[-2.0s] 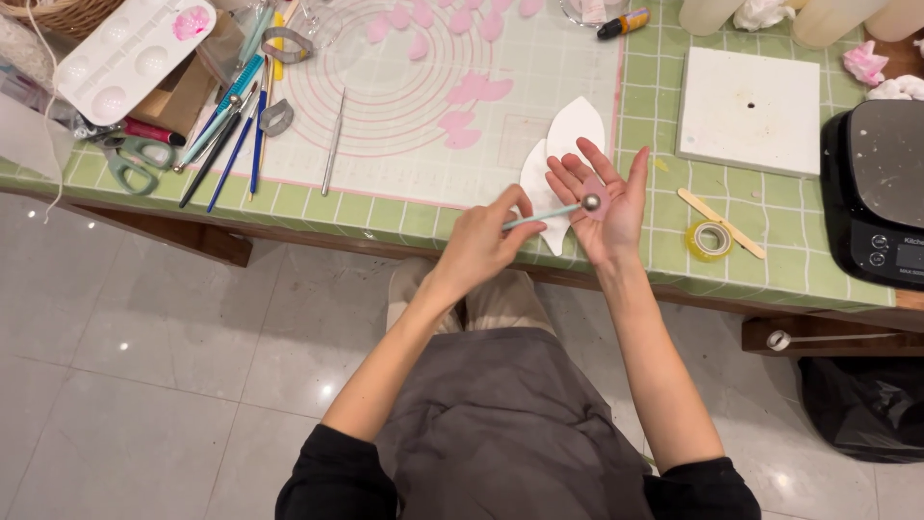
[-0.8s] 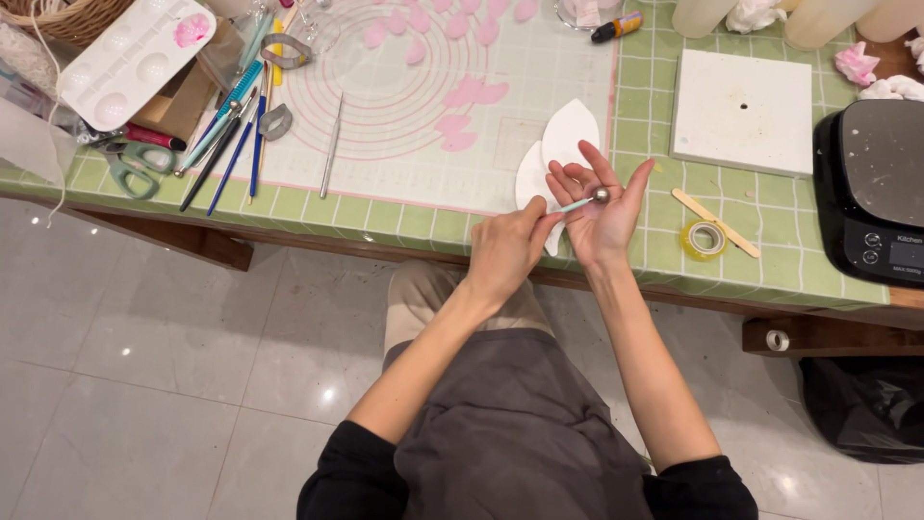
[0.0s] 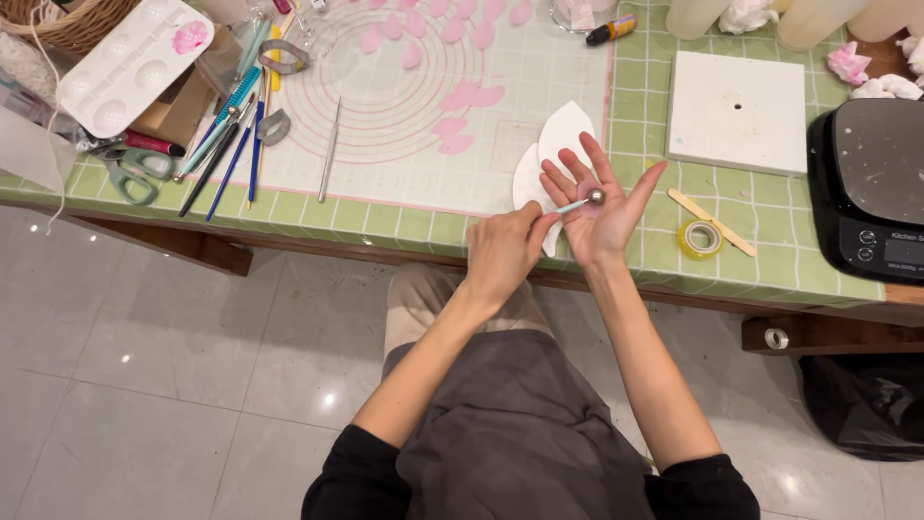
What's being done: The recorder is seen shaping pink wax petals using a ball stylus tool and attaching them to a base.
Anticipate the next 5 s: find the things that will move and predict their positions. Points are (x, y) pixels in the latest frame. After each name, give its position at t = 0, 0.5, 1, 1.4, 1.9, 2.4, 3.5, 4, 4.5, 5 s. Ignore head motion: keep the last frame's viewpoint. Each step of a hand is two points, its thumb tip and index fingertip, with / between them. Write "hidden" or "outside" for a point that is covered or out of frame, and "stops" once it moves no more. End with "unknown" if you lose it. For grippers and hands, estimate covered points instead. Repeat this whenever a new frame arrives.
teal ball stylus tool: (553, 214) (557, 219) (555, 215) (545, 210) (520, 190) (493, 187) stops
pink wax petal: (589, 194) (592, 194) (593, 196) (593, 201) (592, 200) (583, 208) (543, 224) (533, 242) (531, 241) (526, 238)
left hand: (556, 217)/(536, 229) (560, 217)/(542, 234) (557, 215)/(545, 229) (542, 215)/(527, 220) (509, 195)/(510, 206) (527, 190)/(516, 178) (533, 212)/(522, 214) (519, 231)/(532, 217) (519, 226)/(528, 223) (510, 224)/(518, 219)
right hand: (669, 168)/(582, 136) (681, 171)/(582, 134) (680, 175)/(586, 136) (663, 162)/(580, 140) (659, 161)/(582, 140) (649, 171)/(585, 136) (567, 214)/(535, 198) (542, 240)/(520, 245) (535, 237)/(511, 238) (531, 247)/(512, 240)

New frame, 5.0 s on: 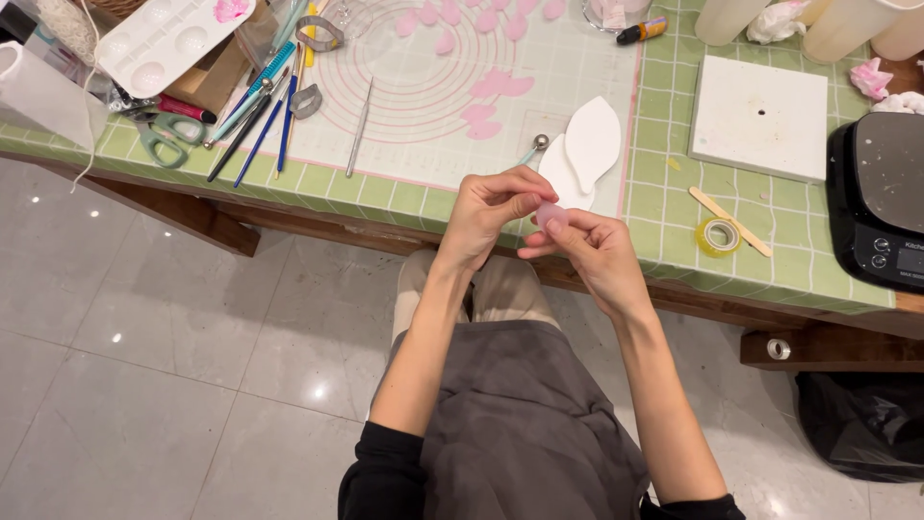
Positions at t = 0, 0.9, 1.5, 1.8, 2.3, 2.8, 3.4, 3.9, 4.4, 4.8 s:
pink wax petal: (552, 215) (565, 192) (513, 124) (429, 47) (430, 39) stops
pink wax petal: (518, 87) (518, 87) (518, 87) (518, 87) (518, 87) (518, 87) hidden hidden (522, 86) (566, 93)
left hand: (539, 200)/(546, 195) (556, 187)/(557, 180) (501, 133)/(504, 137) (424, 46)/(415, 57) (423, 75)/(420, 66) (477, 96)/(480, 87) (522, 79)/(533, 84) (522, 78)/(533, 78) (529, 83)/(531, 76) (568, 72)/(571, 65)
right hand: (556, 224)/(537, 218) (581, 198)/(562, 186) (588, 163)/(583, 150) (630, 147)/(625, 140) (624, 147)/(619, 141) (621, 151)/(617, 145) (620, 147)/(614, 143) (621, 146)/(615, 142) (621, 147)/(615, 142) (643, 137)/(632, 126)

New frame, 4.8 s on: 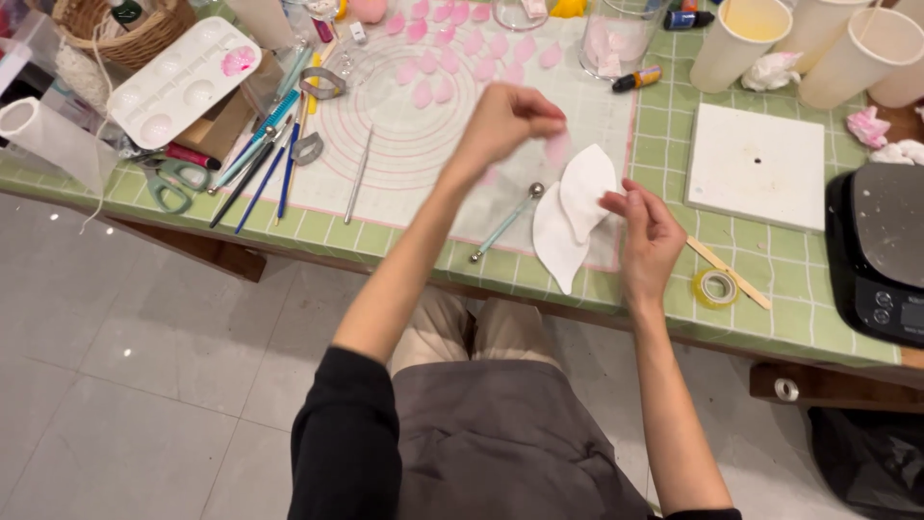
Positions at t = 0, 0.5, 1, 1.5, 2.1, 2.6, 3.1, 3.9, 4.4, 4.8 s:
pink wax petal: (556, 147) (612, 243) (602, 264) (589, 274) (635, 254) (627, 256) (627, 242) (670, 240) (638, 274) (638, 280)
black-handled scissors: hidden outside outside outside outside outside outside outside (678, 367) (668, 363)
left hand: (558, 127)/(561, 118) (607, 209)/(616, 209) (594, 231)/(596, 244) (590, 244)/(585, 244) (627, 270)/(623, 256) (624, 261)/(622, 265) (616, 237)/(627, 236) (657, 238)/(667, 241) (629, 270)/(632, 271) (632, 275)/(635, 278)
right hand: (634, 196)/(624, 182) (621, 242)/(611, 230) (609, 261)/(596, 249) (597, 264)/(596, 244) (662, 250)/(650, 235) (661, 256)/(660, 239) outside (913, 284)/(884, 286) (642, 376)/(614, 343) (640, 370)/(622, 352)

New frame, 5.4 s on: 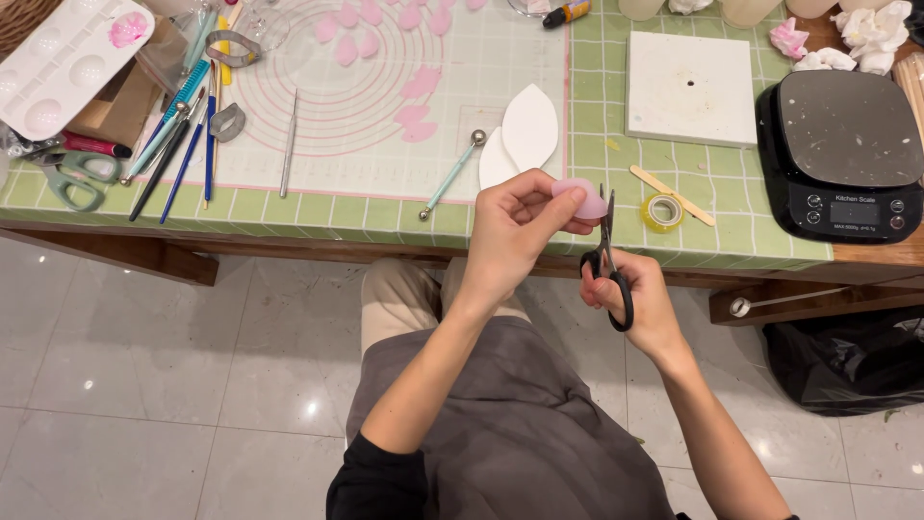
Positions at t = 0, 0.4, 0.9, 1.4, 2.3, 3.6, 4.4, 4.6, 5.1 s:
pink wax petal: (580, 198) (578, 198) (575, 202) (574, 201) (573, 208) hidden (526, 202) (526, 202) (534, 200)
black-handled scissors: (606, 253) (608, 258) (610, 263) (608, 258) (603, 253) (675, 192) (710, 200) stops
left hand: (573, 193)/(580, 198) (568, 193)/(577, 199) (569, 194)/(577, 201) (568, 194)/(578, 202) (567, 201)/(576, 206) (587, 171)/(591, 177) (483, 82)/(479, 82) (498, 137)/(511, 129) (521, 199)/(523, 186)
right hand: (589, 280)/(596, 289) (594, 289)/(604, 298) (595, 292)/(617, 305) (593, 288)/(615, 305) (586, 284)/(609, 300) (628, 225)/(687, 188) (717, 237)/(738, 190) (673, 207)/(682, 185) (554, 198)/(552, 176)

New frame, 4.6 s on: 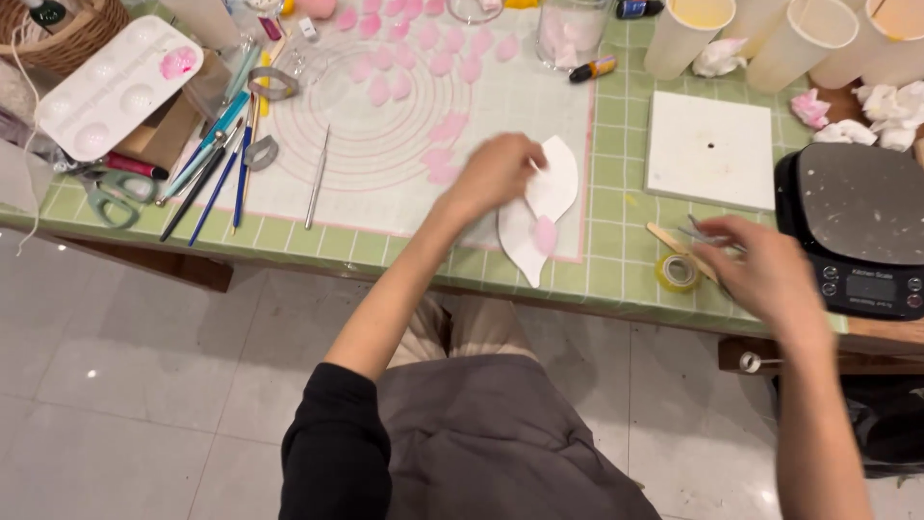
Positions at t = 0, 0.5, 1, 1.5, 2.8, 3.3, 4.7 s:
pink wax petal: (544, 235) (553, 235) (564, 241) (566, 256) (543, 255) (541, 246) (535, 246)
left hand: (523, 172)/(536, 166) (542, 235)/(545, 223) (546, 233)/(555, 239) (547, 255)/(555, 257) (528, 247)/(529, 230) (538, 248)/(524, 250) (542, 147)/(551, 128)
right hand: (692, 257)/(703, 235) (575, 237)/(574, 216) (581, 243)/(570, 238) (581, 258)/(578, 253) (560, 244)/(554, 238) (538, 231)/(542, 224) (556, 238)/(558, 211)

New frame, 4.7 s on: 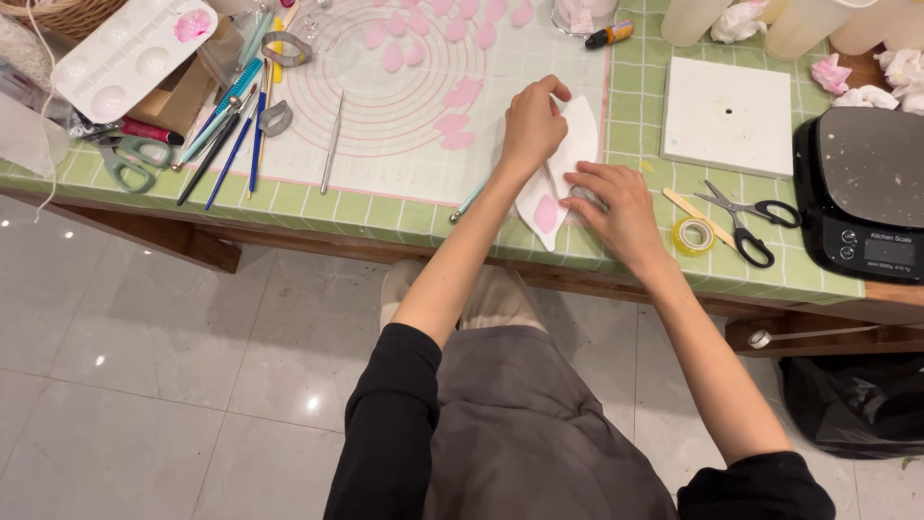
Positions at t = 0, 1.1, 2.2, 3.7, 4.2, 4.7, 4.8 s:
white leaf-shaped veiner mold half: (573, 142) (549, 189) (535, 192) (533, 193) (530, 186) stops
white leaf-shaped veiner mold half: (540, 198) (540, 198) (526, 227) (530, 229) (529, 220) stops
left hand: (552, 117)/(561, 97) (526, 175)/(523, 154) (530, 243)/(532, 229) (539, 218)/(543, 214) (556, 222)/(547, 207) (547, 237)/(537, 208) (540, 227)/(535, 204)
right hand: (566, 206)/(569, 178) (559, 252)/(554, 232) (551, 240)/(555, 222) (552, 234)/(554, 209) (554, 221)/(555, 203) stops

